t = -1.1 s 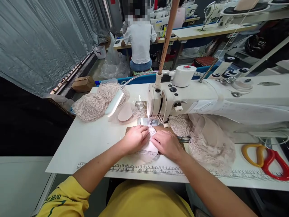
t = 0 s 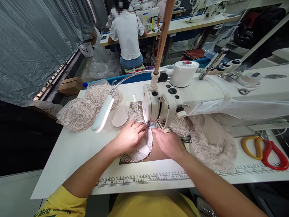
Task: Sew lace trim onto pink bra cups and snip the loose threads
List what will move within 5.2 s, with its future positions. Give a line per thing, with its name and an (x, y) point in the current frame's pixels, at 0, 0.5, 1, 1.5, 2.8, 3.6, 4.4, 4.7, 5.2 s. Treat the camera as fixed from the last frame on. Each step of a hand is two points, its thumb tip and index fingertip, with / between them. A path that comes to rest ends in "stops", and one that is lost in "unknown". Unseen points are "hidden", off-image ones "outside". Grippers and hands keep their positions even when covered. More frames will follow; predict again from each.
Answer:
pink lace bra cup: (140, 147) (141, 148) (139, 143) (139, 144) (136, 131) (133, 127) stops
left hand: (143, 137)/(149, 132) (146, 141)/(150, 136) (143, 135)/(148, 130) (143, 137)/(150, 132) (144, 135)/(147, 126) (142, 137)/(150, 134) (146, 138)/(149, 132) (146, 138)/(150, 132) (146, 138)/(148, 129)
right hand: (158, 133)/(151, 131) (158, 137)/(150, 135) (156, 134)/(148, 129) (156, 134)/(149, 131) (156, 134)/(148, 130) (156, 135)/(148, 131) (159, 138)/(150, 137) (158, 137)/(150, 136) (158, 137)/(151, 134)

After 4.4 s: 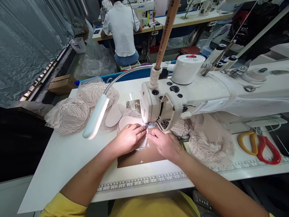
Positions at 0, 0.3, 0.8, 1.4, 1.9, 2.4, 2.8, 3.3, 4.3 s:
pink lace bra cup: (131, 125) (131, 125) (131, 125) (131, 125) (131, 125) (131, 125) (131, 124) (131, 122) (136, 136)
left hand: (144, 138)/(148, 132) (145, 139)/(149, 132) (144, 139)/(147, 129) (144, 140)/(148, 135) (141, 141)/(147, 139) (141, 141)/(147, 139) (145, 138)/(148, 133) (143, 136)/(147, 130) unknown
right hand: (158, 139)/(149, 137) (157, 138)/(149, 136) (157, 137)/(150, 134) (158, 141)/(149, 141) (158, 141)/(150, 141) (158, 141)/(148, 140) (159, 141)/(151, 143) (157, 137)/(149, 136) (160, 135)/(149, 131)

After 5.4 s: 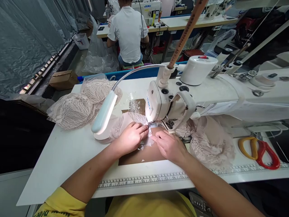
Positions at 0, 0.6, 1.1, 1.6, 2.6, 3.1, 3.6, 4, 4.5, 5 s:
pink lace bra cup: (129, 125) (127, 121) (128, 118) (123, 122) (135, 159) (134, 165) (135, 168) (134, 174) (141, 171) (147, 177)
black thread snips: (186, 140) (186, 140) (186, 140) (174, 141) (165, 145) (151, 144) (151, 143) (147, 147) (150, 142) (163, 152)
left hand: (143, 136)/(149, 132) (144, 132)/(149, 128) (140, 130)/(146, 124) (136, 129)/(139, 127) (137, 140)/(136, 138) (140, 144)/(144, 141) (141, 149)/(145, 146) (143, 154)/(133, 157) (130, 157)/(137, 147) (133, 167)/(137, 158)
right hand: (159, 139)/(152, 139) (156, 136)/(148, 132) (156, 136)/(148, 130) (188, 146)/(177, 140) (164, 146)/(154, 136) (147, 146)/(141, 139) (148, 145)/(144, 140) (143, 148)/(140, 147) (145, 146)/(147, 148) (159, 158)/(155, 157)

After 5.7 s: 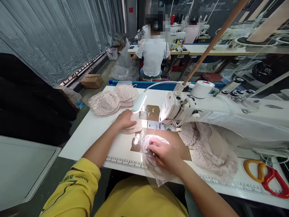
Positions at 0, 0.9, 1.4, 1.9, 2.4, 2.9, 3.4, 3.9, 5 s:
pink lace bra cup: (156, 157) (170, 165) stops
pink lace bra cup: (131, 125) (137, 145) (140, 146) (141, 148) (142, 148) (144, 147) (140, 144) (141, 145) (141, 146)
black thread snips: (152, 152) (156, 133) (157, 133) (157, 134) (155, 133) (159, 133) (158, 133) (159, 136) (153, 134)
left hand: (137, 122)/(135, 114) (143, 131)/(138, 134) (152, 140)/(153, 132) (152, 137)/(151, 138) (152, 138)/(152, 140) (140, 137)/(137, 136) (143, 130)/(141, 132) (142, 135)/(142, 134) (152, 134)/(150, 137)
right hand: (156, 153)/(150, 153) (152, 134)/(153, 138) (152, 134)/(151, 137) (156, 136)/(153, 133) (153, 134)/(152, 133) (154, 135)/(158, 140) (154, 134)/(158, 139) (154, 138)/(155, 139) (152, 135)/(150, 134)

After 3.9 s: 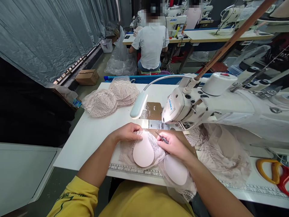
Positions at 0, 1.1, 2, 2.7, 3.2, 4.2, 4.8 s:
pink lace bra cup: (143, 151) (143, 153) (144, 152) (150, 136) (149, 130) (149, 128) (149, 124)
black thread snips: (163, 138) (156, 137) (168, 134) (166, 142) stops
left hand: (144, 139)/(143, 137) (154, 138)/(153, 140) (155, 136)/(155, 138) (161, 139)/(162, 133) (156, 138)/(162, 130) (157, 137)/(164, 133) (154, 134)/(163, 128)
right hand: (157, 141)/(159, 142) (155, 139)/(153, 136) (160, 136)/(164, 138) (171, 141)/(161, 135) (169, 140)/(161, 133) (171, 142)/(162, 135) (171, 140)/(162, 131)

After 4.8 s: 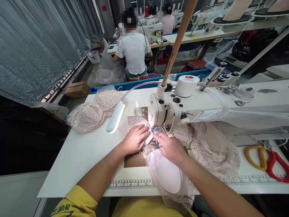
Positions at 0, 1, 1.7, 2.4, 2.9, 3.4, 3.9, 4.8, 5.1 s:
pink lace bra cup: (138, 131) (132, 161) (137, 164) (136, 164) (135, 166) (135, 167) (134, 169) (137, 164) (138, 163)
black thread snips: (156, 145) (161, 148) (154, 147) (152, 147) (148, 145) (147, 146) (146, 148) (150, 145) (152, 144)
left hand: (145, 140)/(152, 133) (134, 148)/(130, 149) (133, 148)/(133, 141) (143, 150)/(142, 145) (143, 149)/(142, 149) (142, 151)/(140, 153) (143, 154)/(131, 153) (135, 145)/(134, 145) (131, 139)/(130, 137)
right hand: (162, 144)/(153, 135) (152, 152)/(151, 138) (146, 149)/(147, 151) (145, 148)/(147, 153) (146, 146)/(142, 143) (145, 146)/(143, 147) (142, 150)/(140, 148) (144, 149)/(148, 151) (145, 147)/(150, 150)

